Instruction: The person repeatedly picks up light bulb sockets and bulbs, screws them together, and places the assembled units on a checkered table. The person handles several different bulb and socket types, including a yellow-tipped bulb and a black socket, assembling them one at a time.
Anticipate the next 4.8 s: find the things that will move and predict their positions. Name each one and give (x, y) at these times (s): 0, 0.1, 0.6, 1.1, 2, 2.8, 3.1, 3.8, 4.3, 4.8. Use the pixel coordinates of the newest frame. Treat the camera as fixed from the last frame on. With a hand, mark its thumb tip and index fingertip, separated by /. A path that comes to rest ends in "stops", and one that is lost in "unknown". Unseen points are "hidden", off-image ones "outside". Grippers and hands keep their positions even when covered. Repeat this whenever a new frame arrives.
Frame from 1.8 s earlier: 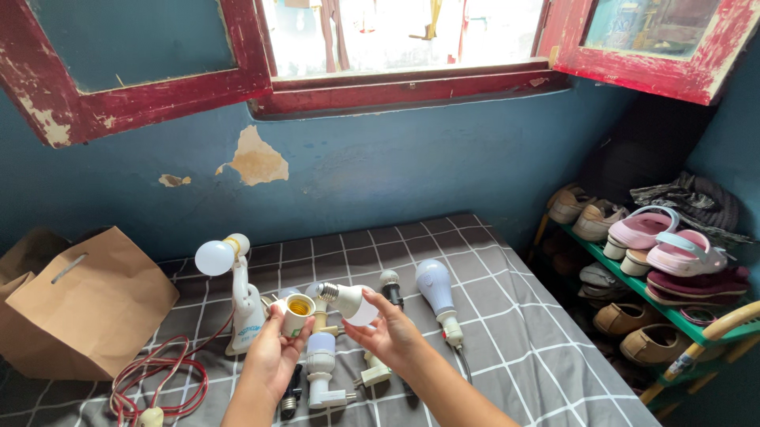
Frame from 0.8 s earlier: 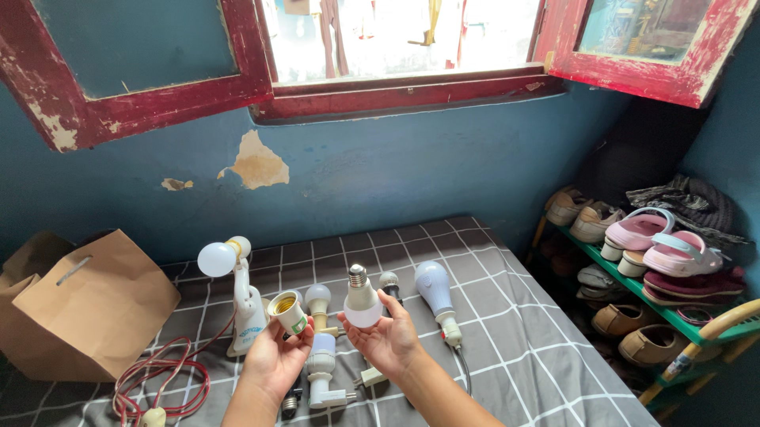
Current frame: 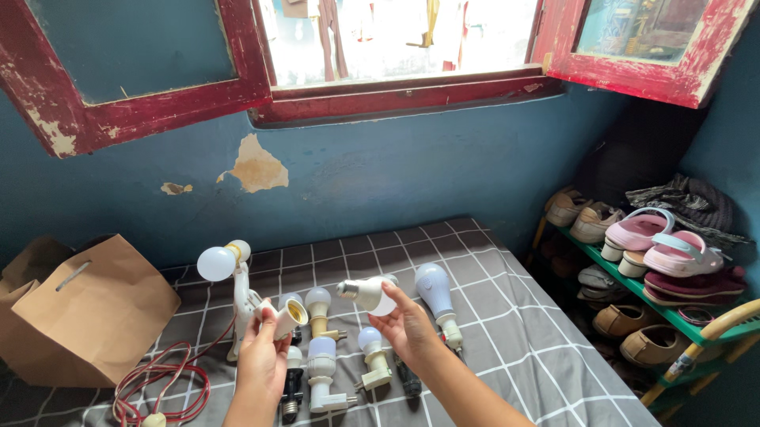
white LED bulb: (372, 295) (369, 295) (364, 300) (359, 304) (352, 311) stops
white plug-in socket: (283, 317) (284, 315) (290, 315) (303, 315) (307, 316) stops
left hand: (266, 311)/(269, 301) (270, 308)/(270, 299) (282, 309)/(278, 299) (300, 311)/(291, 297) (301, 308)/(295, 295) (307, 318)/(294, 296) stops
right hand: (388, 284)/(377, 289) (384, 285)/(375, 286) (373, 293)/(368, 289) (365, 297)/(361, 292) (352, 330)/(363, 283) (353, 305)/(354, 308) (352, 330)/(360, 295) (352, 318)/(361, 286) (358, 303)/(356, 319) (355, 345)/(353, 293)

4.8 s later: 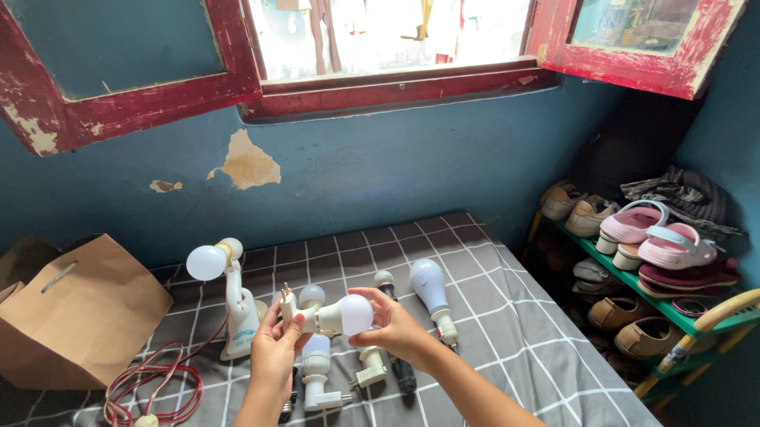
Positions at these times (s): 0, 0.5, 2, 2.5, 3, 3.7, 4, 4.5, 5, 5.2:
right hand: (349, 345)/(347, 292) (348, 327)/(348, 315) (350, 337)/(356, 286) (352, 314)/(347, 314) (349, 333)/(349, 298) (346, 337)/(352, 295) (345, 326)/(350, 312) (348, 315)/(345, 325) (348, 310)/(349, 328) (346, 308)/(349, 325)

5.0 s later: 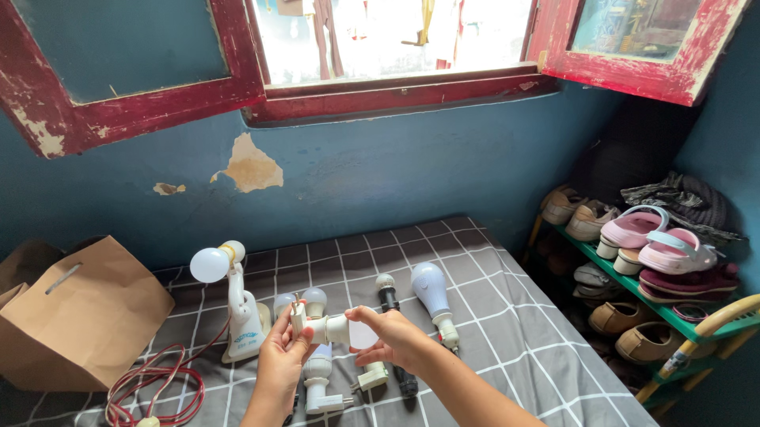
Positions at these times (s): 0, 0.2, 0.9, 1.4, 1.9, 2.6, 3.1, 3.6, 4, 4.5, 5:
white LED bulb: (355, 329) (355, 327) (353, 291) (335, 269) (334, 265) (343, 258) (345, 257) (345, 257) (351, 259) (353, 265) (356, 272)
white plug-in socket: (312, 330) (312, 329) (330, 332) (335, 317) (334, 312) (340, 307) (343, 302) (346, 296) (352, 293) (354, 297) (358, 301)
left hand: (310, 326)/(301, 304) (311, 326)/(301, 304) (319, 339)/(318, 328) (321, 329)/(327, 321) (317, 323)/(324, 321) (315, 316)/(324, 316) (319, 313)/(322, 314) (328, 307)/(323, 304) (334, 309)/(335, 300) (333, 311)/(338, 302) (337, 316)/(339, 309)
right hand: (350, 311)/(351, 329) (348, 309)/(351, 326) (355, 286)/(354, 290) (338, 321)/(333, 301) (339, 318)/(332, 300) (345, 309)/(337, 295) (349, 304)/(348, 294) (352, 296)/(350, 290) (357, 293)/(356, 292) (359, 297)/(359, 296) (362, 303)/(365, 302)

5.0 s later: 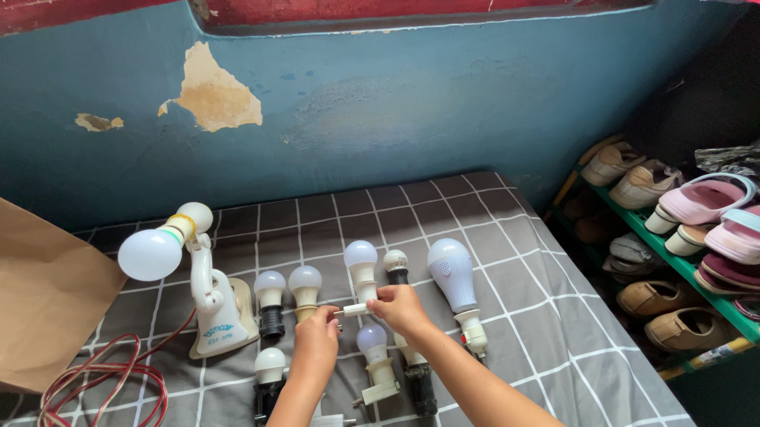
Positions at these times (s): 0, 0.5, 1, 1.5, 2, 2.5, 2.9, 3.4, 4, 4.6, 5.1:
white LED bulb: (361, 260) (362, 278) (364, 277) stops
white plug-in socket: (363, 300) (365, 312) (368, 312) (370, 315) (374, 312) (374, 312) (374, 312) (374, 312) hidden hidden hidden
cream-bodied LED bulb: (305, 285) (305, 285) (305, 285) (305, 285) (305, 285) (305, 286) (302, 280) (306, 271) (328, 311) (335, 347) (341, 381)
yellowish plug-in socket: (306, 313) (306, 313) (306, 313) (306, 313) (306, 313) (305, 323) (303, 311) (297, 313) (282, 350) (263, 376) (271, 406)
left hand: (335, 320)/(337, 308) (338, 326)/(345, 321) (338, 330)/(348, 325) (335, 316)/(334, 315) (294, 305)/(290, 300) (269, 296)/(302, 310) (297, 298)/(303, 302) (307, 309)/(289, 290) (299, 357)/(294, 316) (267, 382)/(254, 339) (278, 404)/(273, 367)
right hand: (368, 302)/(371, 297) (371, 313)/(384, 302) (374, 313)/(387, 303) (377, 311)/(385, 304) (319, 303)/(329, 283) (312, 315)/(315, 301) (308, 314)/(309, 300) (317, 304)/(321, 289) (321, 307)/(336, 306) (339, 355)/(345, 346) (333, 367)/(329, 381)

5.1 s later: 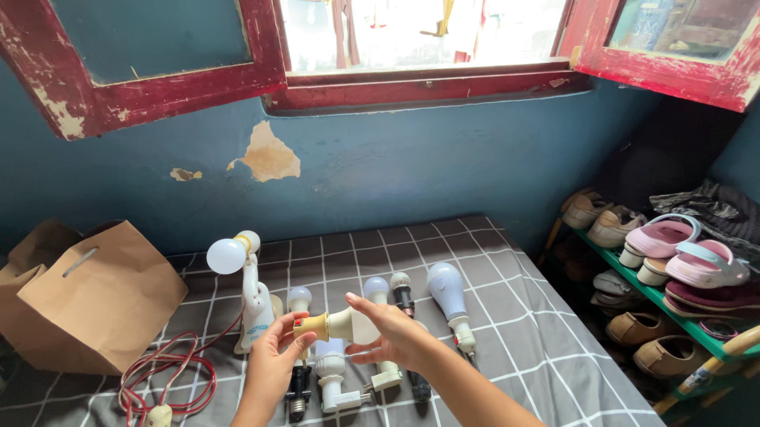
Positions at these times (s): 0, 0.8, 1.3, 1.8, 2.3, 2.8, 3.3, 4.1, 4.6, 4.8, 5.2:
yellowish plug-in socket: (311, 327) (309, 327) (306, 326) (303, 322) (300, 321) (296, 323) (302, 324) (309, 322) stops
left hand: (314, 334)/(310, 316) (304, 323)/(305, 314) (298, 324)/(303, 316) (292, 319)/(300, 314) (289, 318)/(298, 312) (285, 321)/(291, 313) (291, 321)/(298, 314) (298, 319)/(305, 312) stops
right hand: (351, 297)/(347, 320) (345, 308)/(346, 313) (342, 313)/(347, 309) (371, 281)/(366, 300) (351, 296)/(348, 321) (350, 300)/(345, 318) (345, 292)/(341, 326) (371, 269)/(345, 323) (351, 311)/(344, 314) (346, 330)/(346, 303) (367, 279)/(348, 326)

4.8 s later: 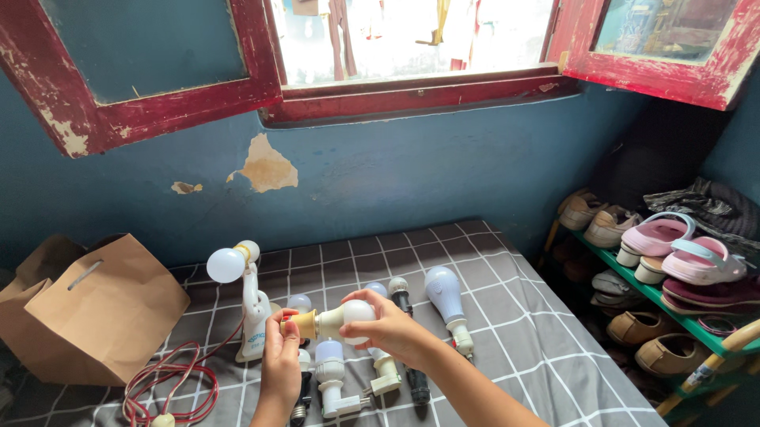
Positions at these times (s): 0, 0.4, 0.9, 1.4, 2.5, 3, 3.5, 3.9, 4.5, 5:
cream-bodied LED bulb: (348, 321) (353, 324) (352, 325) (353, 325) (359, 326) (358, 326) (381, 312) (381, 314) (359, 318) (349, 323)
yellowish plug-in socket: (302, 325) (306, 327) (306, 327) (306, 328) (311, 328) (304, 326) (281, 327) (283, 327) (294, 334) (295, 333)
left hand: (290, 322)/(298, 314) (296, 322)/(302, 315) (295, 323)/(301, 316) (295, 325)/(302, 316) (299, 325)/(307, 317) (293, 322)/(301, 314) (265, 326)/(274, 317) (264, 325)/(278, 317) (272, 333)/(287, 325) (277, 329)/(304, 320)
right hand: (341, 332)/(341, 306) (360, 282)/(344, 328) (344, 325)/(345, 308) (369, 278)/(343, 327) (378, 281)/(354, 328) (364, 307)/(355, 316) (394, 297)/(381, 299) (396, 296)/(381, 304) (378, 301)/(350, 313) (369, 308)/(333, 325)

